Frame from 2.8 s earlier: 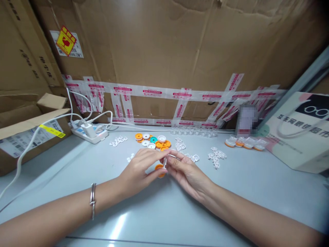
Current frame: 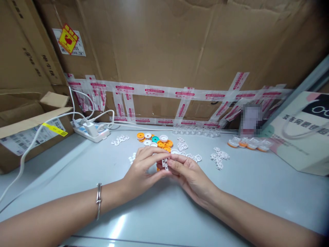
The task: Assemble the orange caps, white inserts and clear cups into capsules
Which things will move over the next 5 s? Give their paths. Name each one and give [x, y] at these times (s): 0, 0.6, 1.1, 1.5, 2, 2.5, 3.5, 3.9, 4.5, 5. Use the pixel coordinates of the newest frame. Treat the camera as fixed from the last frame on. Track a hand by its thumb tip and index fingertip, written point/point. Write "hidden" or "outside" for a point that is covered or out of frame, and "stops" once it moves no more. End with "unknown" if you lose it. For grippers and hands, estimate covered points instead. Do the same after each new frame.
left hand: [169, 171]/[173, 157] [169, 173]/[174, 154] [168, 170]/[172, 156] [169, 172]/[171, 153] [168, 172]/[172, 165] [167, 168]/[171, 158] [170, 175]/[175, 159] [170, 174]/[176, 156] [167, 166]/[172, 157] [163, 163]/[173, 153]

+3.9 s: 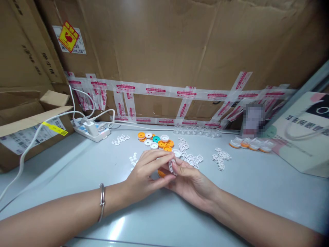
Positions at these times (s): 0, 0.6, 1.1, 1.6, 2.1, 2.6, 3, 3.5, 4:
white plastic insert stem: [172, 167] [171, 163] [170, 162] [170, 165] [172, 167] [171, 172] [165, 160] [167, 161] [172, 167]
white lattice insert piece: hidden hidden hidden hidden hidden hidden [187, 146] [187, 145] [175, 157]
left hand: [172, 175]/[178, 157] [169, 167]/[173, 157] [165, 163]/[175, 154] [165, 165]/[175, 159] [169, 171]/[174, 161] [172, 181]/[179, 161] [165, 167]/[169, 150] [167, 169]/[173, 152] [170, 175]/[177, 157]
right hand: [171, 163]/[165, 157] [171, 160]/[165, 156] [171, 160]/[165, 154] [170, 164]/[166, 158] [170, 163]/[164, 161] [171, 167]/[159, 170] [188, 142]/[192, 144] [186, 143]/[192, 145] [178, 154]/[176, 151]

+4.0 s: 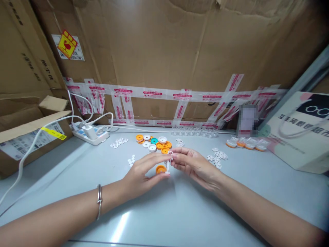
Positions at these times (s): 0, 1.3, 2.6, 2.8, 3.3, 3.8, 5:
white plastic insert stem: [168, 167] [167, 165] [166, 165] [166, 164] [166, 165] [166, 166] [160, 158]
white lattice insert piece: [171, 157] [169, 163] [167, 163] [166, 163] [166, 163] [166, 164] hidden
left hand: [167, 175]/[173, 158] [166, 171]/[171, 158] [165, 170]/[171, 158] [165, 170]/[170, 158] [166, 171]/[169, 158] [166, 169]/[171, 158] [161, 160]/[163, 156]
right hand: [173, 154]/[171, 152] [169, 160]/[170, 157] [170, 161]/[172, 160] [170, 162]/[171, 162] [171, 162]/[169, 160] [167, 163]/[167, 162] [167, 172]/[169, 156]

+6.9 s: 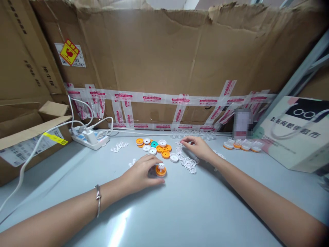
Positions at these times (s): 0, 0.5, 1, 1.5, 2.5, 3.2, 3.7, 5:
white plastic insert stem: [161, 167] [160, 167] [159, 165] [159, 153] [160, 154] [157, 155] [158, 153] [153, 149]
orange cap: [161, 172] [160, 171] [158, 169] [158, 159] [159, 160] [154, 160] [157, 159] [154, 158]
clear plastic cup: [174, 135] [174, 135] [174, 134] [163, 140] [159, 151] [156, 153] [157, 151] [151, 148]
left hand: [164, 181]/[164, 167] [162, 175]/[163, 169] [160, 174]/[163, 165] [162, 164]/[165, 157] [161, 165]/[159, 157] [160, 164]/[155, 157] [162, 163]/[163, 156] [157, 160]/[163, 154]
right hand: [182, 143]/[180, 144] [183, 131]/[181, 129] [179, 136]/[176, 130] [169, 140]/[169, 135] [162, 154]/[159, 148] [159, 155]/[162, 153] [162, 150]/[160, 145] [160, 158]/[155, 155]

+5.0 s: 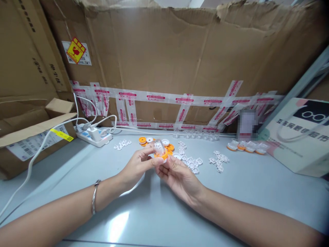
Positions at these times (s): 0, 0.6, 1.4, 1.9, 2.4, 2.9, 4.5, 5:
white plastic insert stem: [159, 148] [160, 150] [158, 149] [157, 148] [159, 149] [185, 135] hidden hidden
orange cap: [161, 156] [162, 157] [161, 155] [160, 155] [159, 155] [181, 138] [267, 157] [270, 157]
clear plastic cup: [159, 146] [160, 147] [157, 147] [156, 146] [159, 147] [187, 135] [271, 150] [273, 151]
left hand: [163, 159]/[169, 153] [162, 159]/[168, 156] [161, 159]/[166, 150] [161, 157]/[167, 154] [162, 158]/[160, 153] [164, 162]/[162, 151] [160, 155]/[163, 155] [139, 135]/[140, 132]
right hand: [167, 157]/[161, 154] [166, 157]/[161, 154] [166, 153]/[158, 152] [166, 155]/[159, 153] [166, 152]/[157, 151] [184, 131]/[180, 130] [260, 148]/[273, 150] unknown

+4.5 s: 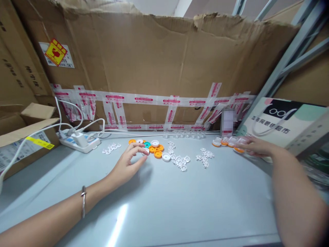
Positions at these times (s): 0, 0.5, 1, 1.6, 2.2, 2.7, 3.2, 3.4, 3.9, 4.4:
small white disc: hidden hidden hidden [115, 143] [137, 160] [159, 177] [159, 177] [159, 177] [159, 177] hidden
orange cap: [132, 141] [132, 141] [132, 141] [132, 141] [132, 141] [132, 141] [133, 143] [132, 143] [136, 143] [161, 177]
left hand: [146, 156]/[149, 156] [126, 137]/[127, 134] [126, 138]/[126, 137] [125, 140]/[125, 141] [162, 180]/[158, 177] [150, 160]/[149, 159] [135, 143]/[134, 143] [135, 143]/[135, 139] [137, 144]/[140, 142] [156, 178]/[160, 179]

